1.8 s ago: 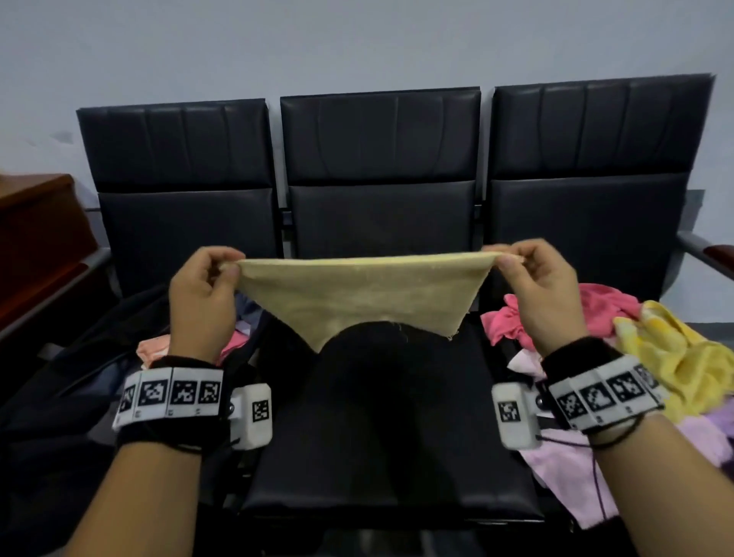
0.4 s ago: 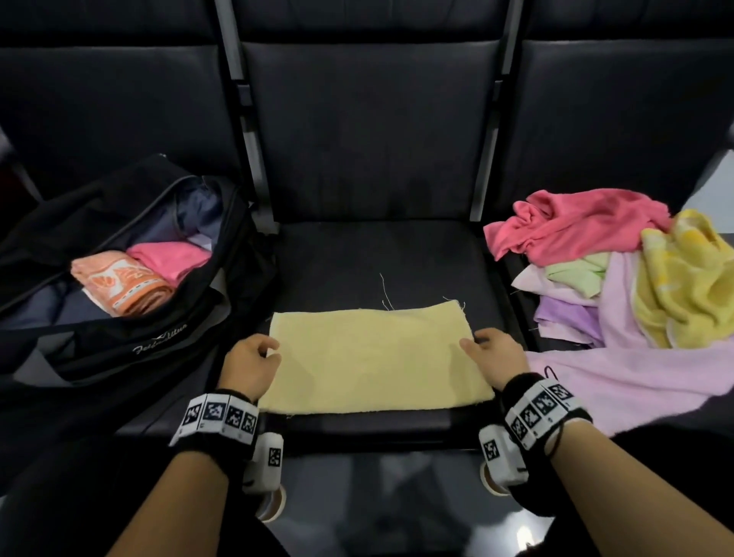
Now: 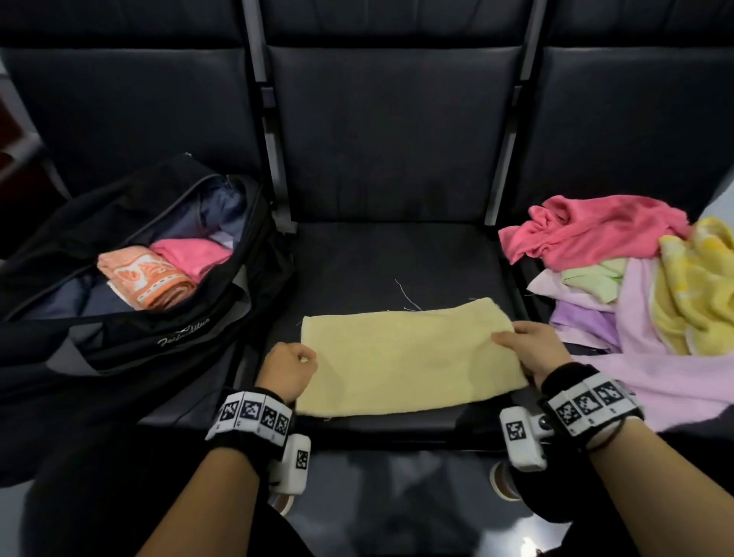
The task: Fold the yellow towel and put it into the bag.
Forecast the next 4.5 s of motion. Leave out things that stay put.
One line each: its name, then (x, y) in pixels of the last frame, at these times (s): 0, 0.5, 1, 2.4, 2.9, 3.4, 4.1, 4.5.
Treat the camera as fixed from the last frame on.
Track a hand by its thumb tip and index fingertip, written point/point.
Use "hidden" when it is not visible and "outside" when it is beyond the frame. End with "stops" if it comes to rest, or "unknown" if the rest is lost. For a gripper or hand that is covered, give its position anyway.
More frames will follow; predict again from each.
plain pale yellow towel: (408, 359) (377, 363) (373, 363) (367, 348) (369, 346) (389, 362) (390, 375) (381, 364)
left hand: (310, 361)/(315, 359) (339, 327)/(345, 334) (338, 368)/(348, 340) (342, 377)/(354, 372) (349, 368)/(350, 363) (346, 364)/(343, 359) (347, 360)/(337, 359) (358, 360)/(348, 319)
right hand: (493, 338)/(493, 339) (385, 327)/(377, 311) (398, 361)/(386, 350) (407, 405)/(384, 379) (409, 393)/(393, 375) (432, 352)/(435, 351) (422, 359)/(435, 364) (395, 341)/(410, 330)

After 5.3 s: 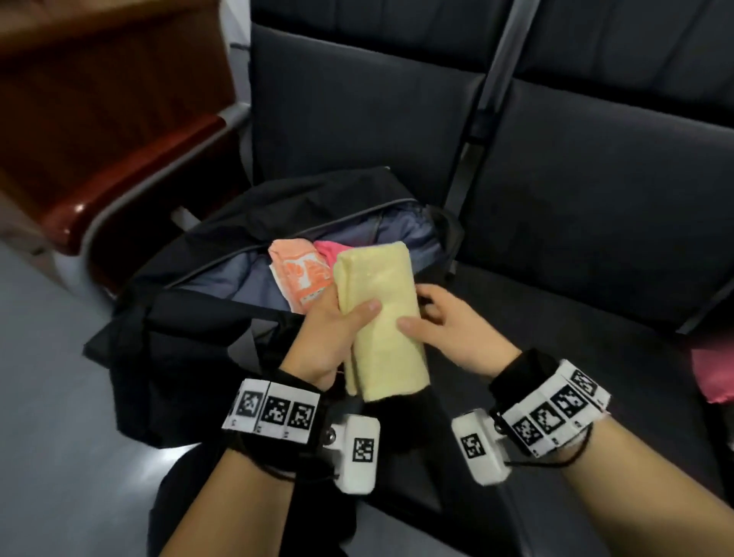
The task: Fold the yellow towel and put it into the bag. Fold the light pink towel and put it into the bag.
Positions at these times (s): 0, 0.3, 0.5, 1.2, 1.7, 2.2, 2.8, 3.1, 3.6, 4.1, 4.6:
plain pale yellow towel: (382, 319) (307, 272) (267, 260) (279, 283) (274, 289) stops
light pink towel: outside outside outside outside outside outside outside outside outside outside (693, 529)
left hand: (375, 304)/(375, 285) (294, 256)/(294, 248) (255, 256)/(263, 241) (267, 276)/(239, 264) (573, 353)/(585, 335) outside outside outside (530, 431)/(561, 427) (500, 487)/(534, 488) (511, 486)/(508, 461)
right hand: (398, 321)/(402, 291) (329, 296)/(335, 262) (288, 283)/(290, 249) (299, 305)/(301, 274) (643, 405)/(631, 380) outside outside outside (653, 525)/(637, 503) outside (563, 522)/(538, 490)

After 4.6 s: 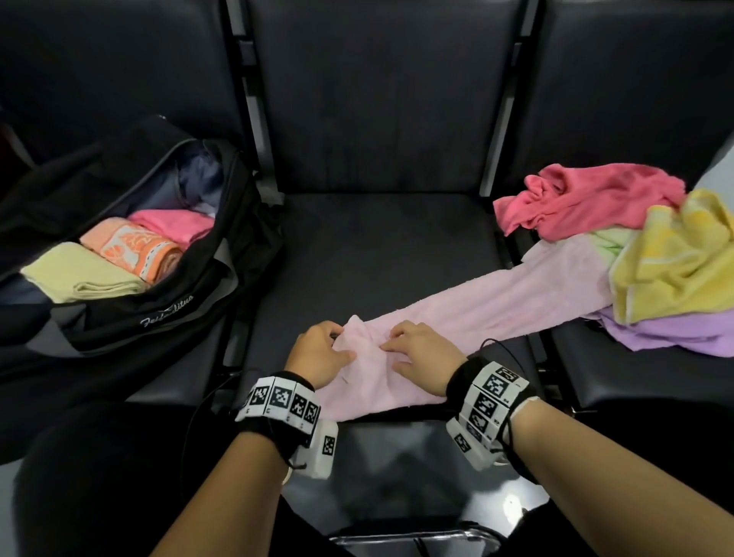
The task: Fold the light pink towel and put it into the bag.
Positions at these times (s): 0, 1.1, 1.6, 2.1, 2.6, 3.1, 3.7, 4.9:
light pink towel: (459, 316) (393, 336) (407, 338) (452, 360) (427, 356) (567, 406) (523, 455) (390, 383)
left hand: (352, 353)/(348, 336) (199, 258)/(201, 255) (307, 292)/(331, 266) (374, 293)/(377, 299) (215, 229)/(219, 228) (377, 232)/(386, 223) (414, 291)/(420, 275) (253, 215)/(262, 201)
right hand: (394, 361)/(377, 348) (401, 334)/(429, 339) (393, 289)/(392, 300) (414, 318)/(419, 322) (500, 301)/(504, 309) (476, 280)/(455, 259) (414, 292)/(430, 302) (462, 342)/(478, 343)

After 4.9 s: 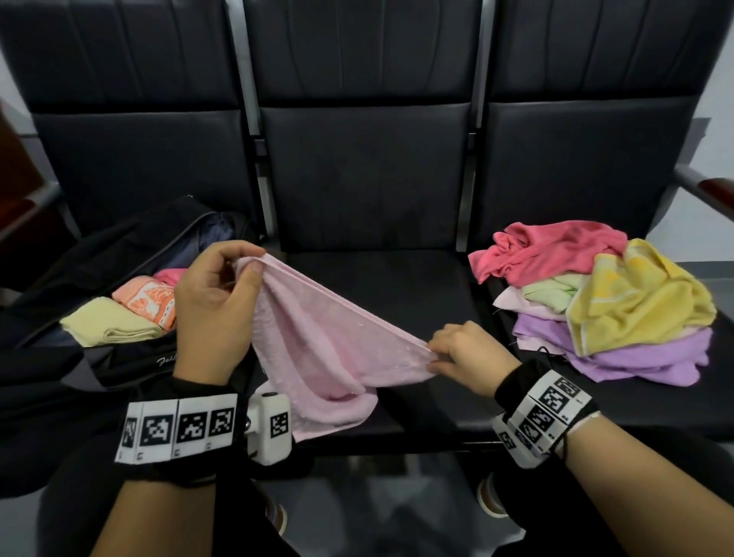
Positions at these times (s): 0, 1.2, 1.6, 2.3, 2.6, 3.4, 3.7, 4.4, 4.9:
light pink towel: (327, 350) (337, 306) (363, 307) (365, 341) (366, 381) (364, 367) (364, 373) (397, 378) (376, 377)
left hand: (255, 263)/(261, 253) (183, 226)/(186, 204) (234, 221)/(245, 216) (249, 320)/(262, 320) (266, 361)/(277, 361) (277, 326)/(286, 321) (282, 364)/(286, 355) (309, 382)/(318, 378) (324, 361)/(332, 357)
right hand: (429, 369)/(442, 369) (489, 241)/(479, 227) (489, 212)/(478, 211) (477, 320)/(474, 319) (473, 348)/(472, 344) (445, 309)/(443, 300) (439, 347)/(443, 346) (469, 349)/(473, 354) (422, 346)/(415, 331)

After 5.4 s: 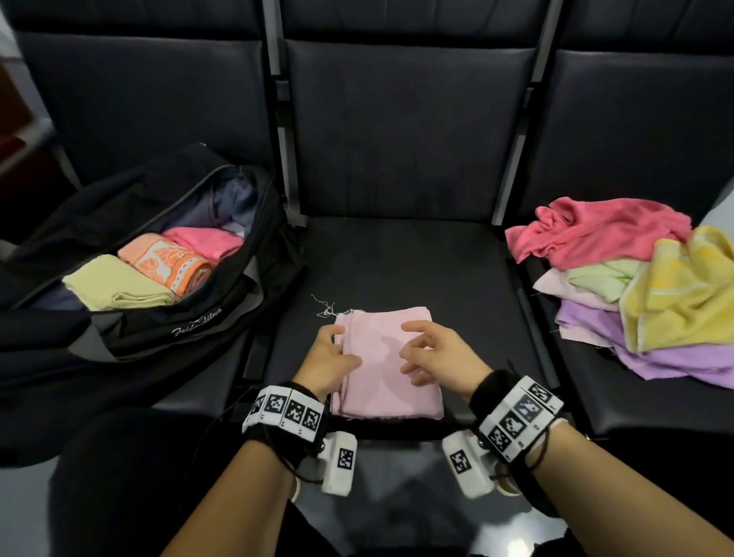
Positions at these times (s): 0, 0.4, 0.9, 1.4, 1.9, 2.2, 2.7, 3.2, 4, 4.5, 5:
light pink towel: (385, 363) (385, 361) (380, 360) (380, 345) (385, 350) (391, 347) (405, 365) (404, 369) (363, 329) (232, 274) (69, 220)
left hand: (356, 360)/(346, 333) (343, 366)/(360, 336) (341, 362)/(359, 350) (394, 417)/(390, 378) (362, 375)/(375, 368) (357, 374)/(360, 366) (361, 362)/(356, 366) (357, 365)/(361, 341) (365, 315)/(365, 299) (212, 278)/(207, 269) outside
right hand: (405, 351)/(401, 330) (420, 366)/(406, 352) (406, 401)/(389, 390) (419, 392)/(399, 386) (425, 398)/(403, 377) (431, 363)/(428, 361) (434, 350)/(440, 336) (428, 360)/(440, 357) (367, 328)/(373, 301) (236, 273)/(242, 247) (83, 220)/(93, 201)

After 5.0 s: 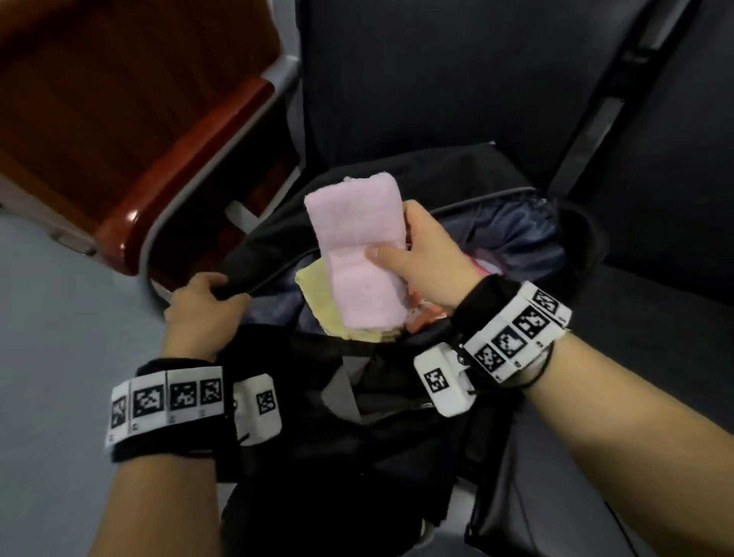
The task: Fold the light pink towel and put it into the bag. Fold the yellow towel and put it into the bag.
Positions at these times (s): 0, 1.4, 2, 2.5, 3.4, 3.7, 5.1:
light pink towel: (360, 250) (291, 325) (298, 316) stops
black duffel bag: (373, 310) (338, 293) (361, 309) (315, 217) stops
left hand: (247, 295)/(227, 278) (164, 298)/(113, 236) (190, 316)/(157, 252) (591, 383)/(599, 340) outside outside outside
right hand: (371, 249)/(383, 224) (314, 340)/(309, 304) (330, 336)/(314, 298) (720, 445)/(707, 385) outside outside outside

